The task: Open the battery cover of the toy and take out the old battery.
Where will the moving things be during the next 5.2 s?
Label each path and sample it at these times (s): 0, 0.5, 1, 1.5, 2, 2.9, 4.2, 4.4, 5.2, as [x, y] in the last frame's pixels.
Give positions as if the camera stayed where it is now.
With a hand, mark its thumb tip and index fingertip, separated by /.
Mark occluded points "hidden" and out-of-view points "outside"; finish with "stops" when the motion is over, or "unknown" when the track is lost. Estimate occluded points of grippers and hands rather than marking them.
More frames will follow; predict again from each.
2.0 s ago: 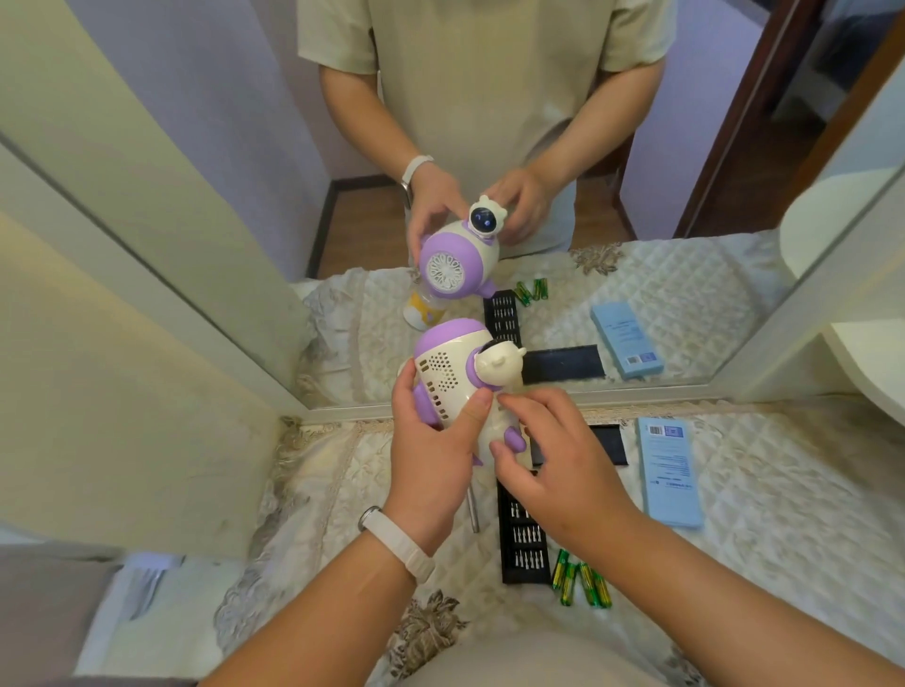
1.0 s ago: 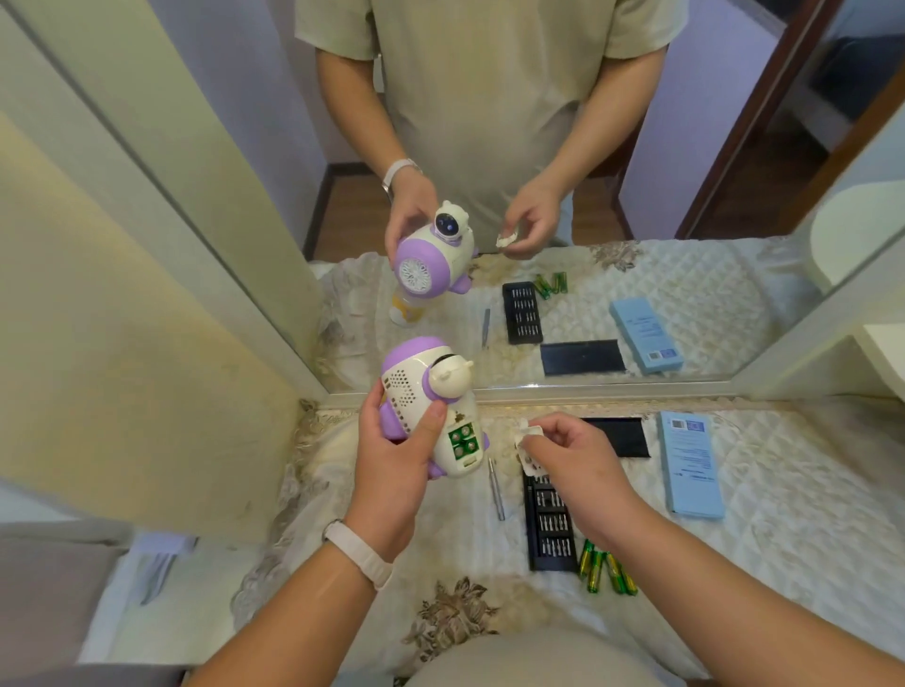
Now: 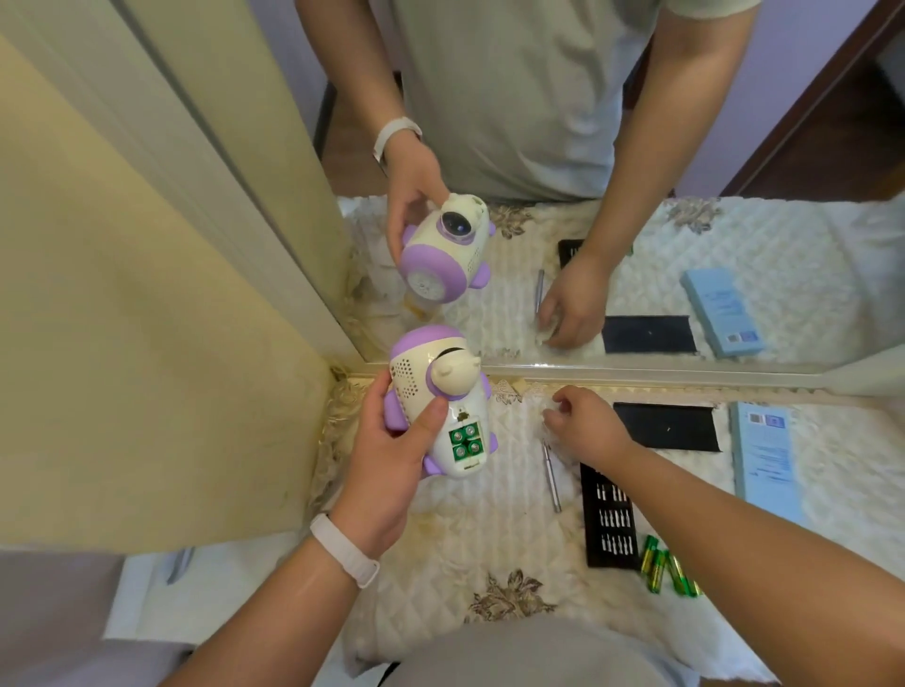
white and purple bubble toy: [438, 399] [515, 412] [741, 445] [823, 430] [819, 346] [706, 386] [618, 430] [548, 449] [496, 461]
bunch of green and gold batteries: [465, 441] [553, 482] [644, 469] [727, 458] [802, 447] [775, 475] [707, 521] [695, 549] [700, 604]
left hand: [443, 402]/[413, 363] [541, 432]/[486, 370] [848, 569]/[781, 408] [866, 556]/[860, 416] [808, 436]/[904, 353] [779, 483]/[717, 369] [684, 522]/[614, 405] [602, 527]/[526, 428] [536, 526]/[478, 462]
right hand: [549, 412]/[552, 406] [635, 434]/[610, 434] [812, 462]/[734, 440] outside/[818, 419] [811, 372]/[768, 361] [775, 437]/[722, 433] [689, 486]/[652, 474] [673, 509]/[651, 507] [685, 568]/[649, 557]

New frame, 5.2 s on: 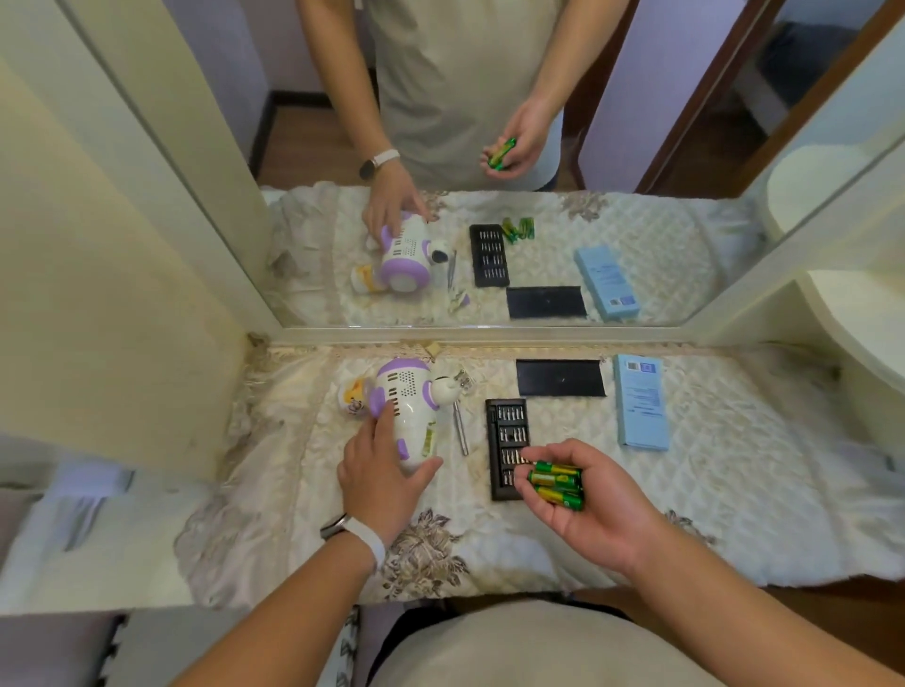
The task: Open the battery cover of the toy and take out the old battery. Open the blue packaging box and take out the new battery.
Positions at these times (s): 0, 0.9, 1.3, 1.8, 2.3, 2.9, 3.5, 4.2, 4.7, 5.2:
white and purple bubble toy: [404, 407] [415, 389] stops
bunch of green and gold batteries: [557, 483] [773, 436] [809, 451] [770, 412] [716, 391] [609, 437] [647, 429] [707, 434] [700, 405] [693, 399]
light blue packaging box: [641, 402] [641, 402] [639, 386] [647, 373] [623, 397] [533, 449] [577, 452] [617, 456] [623, 442] [633, 421]
left hand: [438, 458]/[386, 405] [673, 430]/[646, 387] [678, 415]/[652, 390] [677, 405]/[650, 357] [635, 442]/[636, 383] [493, 492]/[522, 430] [553, 505]/[605, 398] [608, 511]/[631, 418] [621, 495]/[636, 396] [631, 477]/[644, 379]
right hand: [544, 453]/[520, 455] [750, 410]/[736, 415] [787, 424]/[772, 428] [753, 389]/[733, 386] [689, 355]/[677, 364] [563, 444]/[587, 447] [608, 439]/[604, 417] [687, 408]/[672, 411] [677, 400]/[686, 392] [677, 374]/[669, 383]

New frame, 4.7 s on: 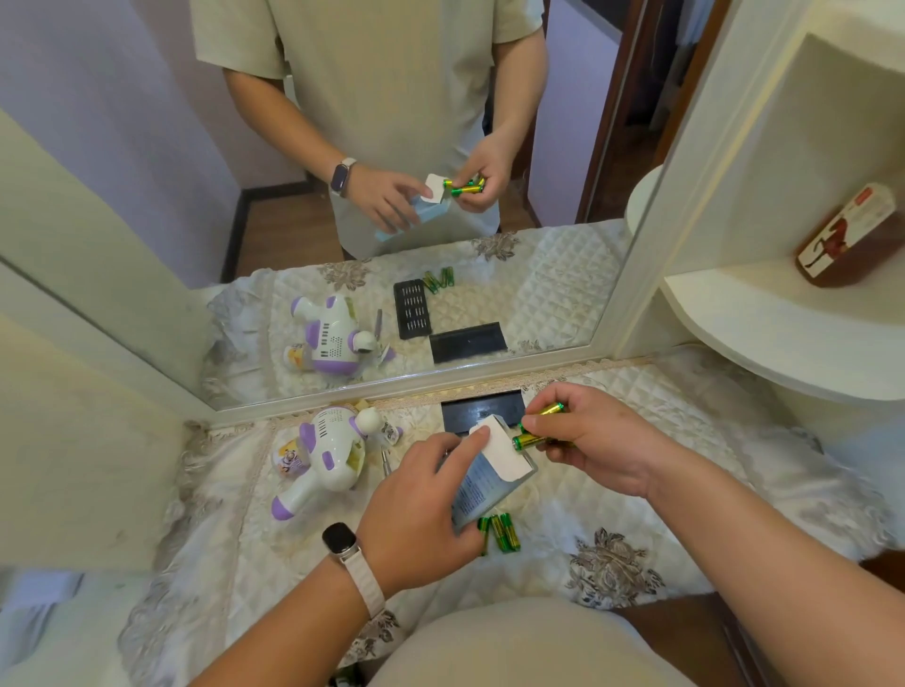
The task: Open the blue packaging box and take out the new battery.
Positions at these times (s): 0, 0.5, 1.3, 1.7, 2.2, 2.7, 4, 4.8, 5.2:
bunch of green and gold batteries: [539, 426] [530, 421] [532, 415] [553, 425] [551, 410] [549, 395] hidden hidden hidden
light blue packaging box: [488, 472] [494, 450] [486, 441] [487, 440] [481, 435] [490, 433] [612, 431] [628, 399] [613, 408]
left hand: [478, 525]/[484, 427] [488, 506]/[490, 410] [473, 493]/[483, 403] [477, 493]/[486, 401] [474, 485]/[478, 395] [482, 482]/[490, 393] [608, 477]/[616, 390] [627, 454]/[607, 359] [616, 461]/[598, 385]
right hand: [519, 425]/[524, 416] [515, 400]/[507, 410] [517, 405]/[528, 403] [531, 398]/[526, 408] [539, 399]/[532, 384] [541, 408]/[521, 406] [621, 411]/[612, 369] [648, 371]/[649, 349] [634, 378]/[629, 383]

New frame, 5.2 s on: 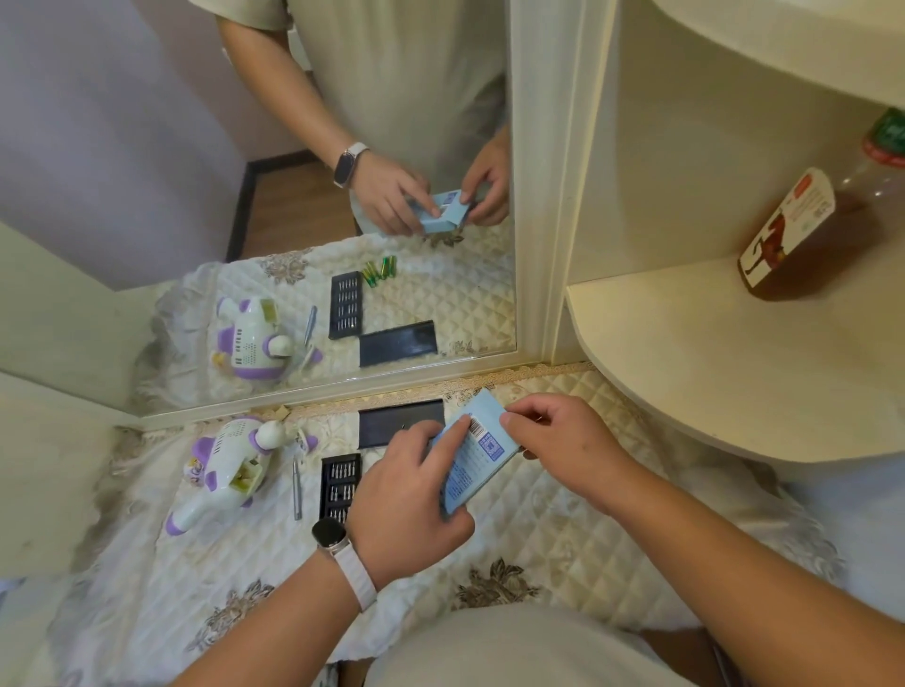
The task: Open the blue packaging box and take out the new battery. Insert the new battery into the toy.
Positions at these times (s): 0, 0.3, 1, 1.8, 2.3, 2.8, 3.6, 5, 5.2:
light blue packaging box: [477, 449] [484, 451] [487, 455] [487, 433] [483, 440] stops
green and gold AA battery: hidden hidden hidden hidden hidden [370, 542] [380, 545] [132, 516] [123, 515]
green and gold AA battery: hidden hidden hidden hidden hidden [416, 553] [433, 521] [189, 521] [171, 527]
left hand: [464, 515]/[464, 421] [466, 516]/[470, 423] [467, 513]/[478, 427] [499, 445]/[472, 400] [412, 507]/[404, 480] [376, 576]/[381, 528] [377, 549]/[375, 534] [129, 536]/[138, 510] [124, 533]/[127, 508]
right hand: [502, 416]/[495, 421] [516, 414]/[508, 433] [509, 425]/[514, 434] [497, 411]/[502, 412] [473, 458]/[478, 453] [390, 572]/[397, 526] [410, 536]/[416, 526] [151, 535]/[136, 533] [126, 535]/[119, 540]

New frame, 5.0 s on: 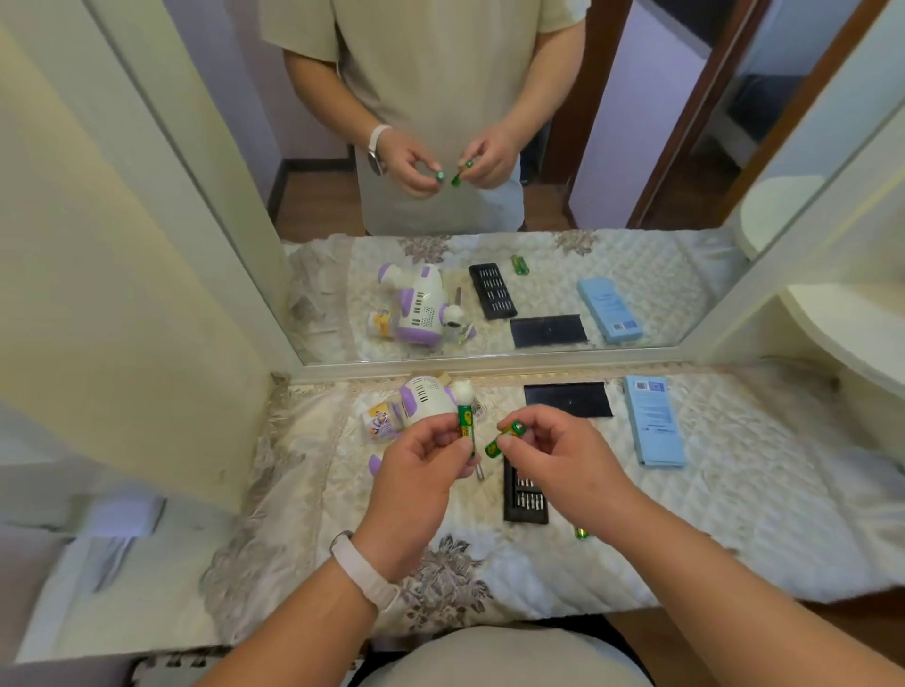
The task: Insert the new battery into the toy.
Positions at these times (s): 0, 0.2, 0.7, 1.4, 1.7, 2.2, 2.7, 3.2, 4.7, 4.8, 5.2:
white and purple bubble toy: [426, 404] [426, 404] [426, 404] [426, 404] [426, 404] [426, 404] [431, 408] [417, 404] [421, 311] [419, 313] [429, 354]
green and gold AA battery: [465, 424] [466, 420] [453, 407] [471, 395] [469, 406] [467, 419] [509, 415] [513, 421] [423, 301] [422, 305] [417, 348]
green and gold AA battery: [505, 438] [507, 437] [500, 405] [488, 393] [483, 402] [481, 420] [519, 424] [523, 428] [444, 308] [440, 313] [425, 358]
left hand: [466, 441]/[470, 419] [468, 436]/[471, 413] [446, 411]/[460, 397] [474, 395]/[482, 366] [472, 424]/[471, 363] [473, 444]/[471, 390] [467, 447]/[439, 403] [442, 436]/[426, 393] [427, 355]/[401, 283] [425, 358]/[400, 285] [433, 384]/[407, 325]
right hand: [498, 440]/[495, 434] [496, 432]/[499, 434] [486, 404]/[486, 375] [475, 399]/[473, 395] [472, 408]/[469, 393] [461, 426]/[469, 422] [508, 414]/[513, 415] [511, 418]/[516, 419] [408, 316]/[434, 307] [406, 319]/[425, 300] [450, 372]/[454, 356]

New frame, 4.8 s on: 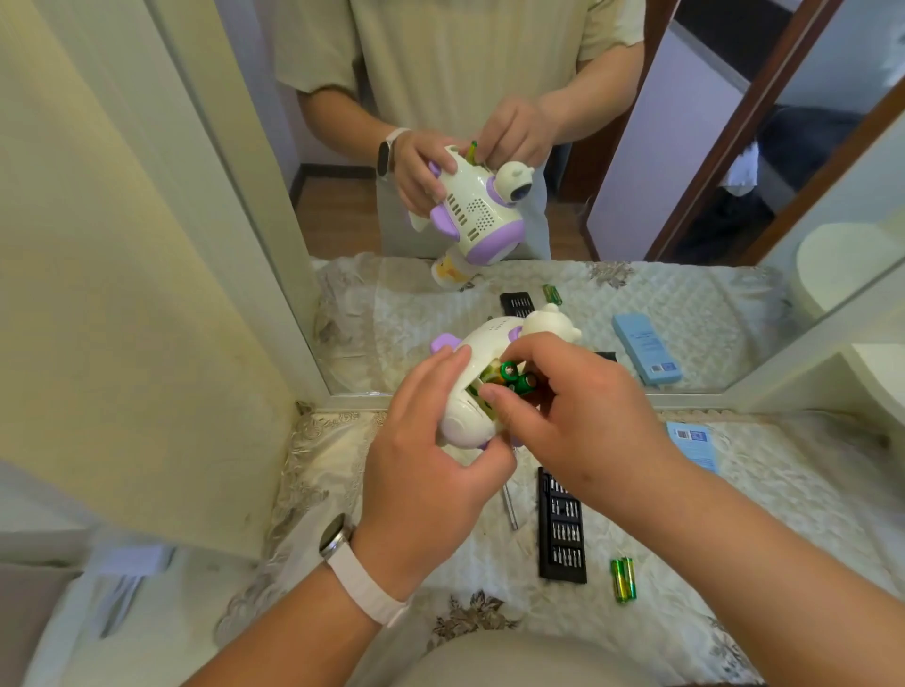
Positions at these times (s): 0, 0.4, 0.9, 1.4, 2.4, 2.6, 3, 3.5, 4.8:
white and purple bubble toy: [484, 371] [484, 410] [533, 470] [615, 478] [831, 424] [831, 426] [814, 398] [775, 388] [698, 419]
green and gold AA battery: [499, 373] [478, 408] [508, 468] [579, 474] [782, 426] [783, 424] [771, 409] [735, 395] [664, 422]
green and gold AA battery: [520, 384] [486, 420] [516, 481] [588, 487] [794, 440] [794, 440] [772, 426] [746, 409] [677, 433]
green and gold AA battery: [618, 579] [618, 579] [621, 573] [614, 576] outside outside [868, 439] [782, 420] [701, 446]
green and gold AA battery: [629, 578] [629, 578] [629, 578] [629, 578] [629, 578] [629, 578] [629, 578] [629, 578] [643, 530]
left hand: [502, 433]/[474, 348] [495, 450]/[467, 381] [516, 511]/[500, 447] [591, 521]/[567, 449] [810, 482]/[753, 391] [811, 473]/[749, 391] [782, 454]/[758, 375] [740, 443]/[724, 363] [683, 469]/[641, 397]
right hand: [482, 389]/[502, 367] [517, 439]/[518, 419] [617, 582]/[625, 580] [606, 578]/[617, 579] [900, 474]/outside [897, 474]/[901, 450] [819, 454]/[789, 419] [775, 450]/[784, 443] [642, 543]/[647, 533]

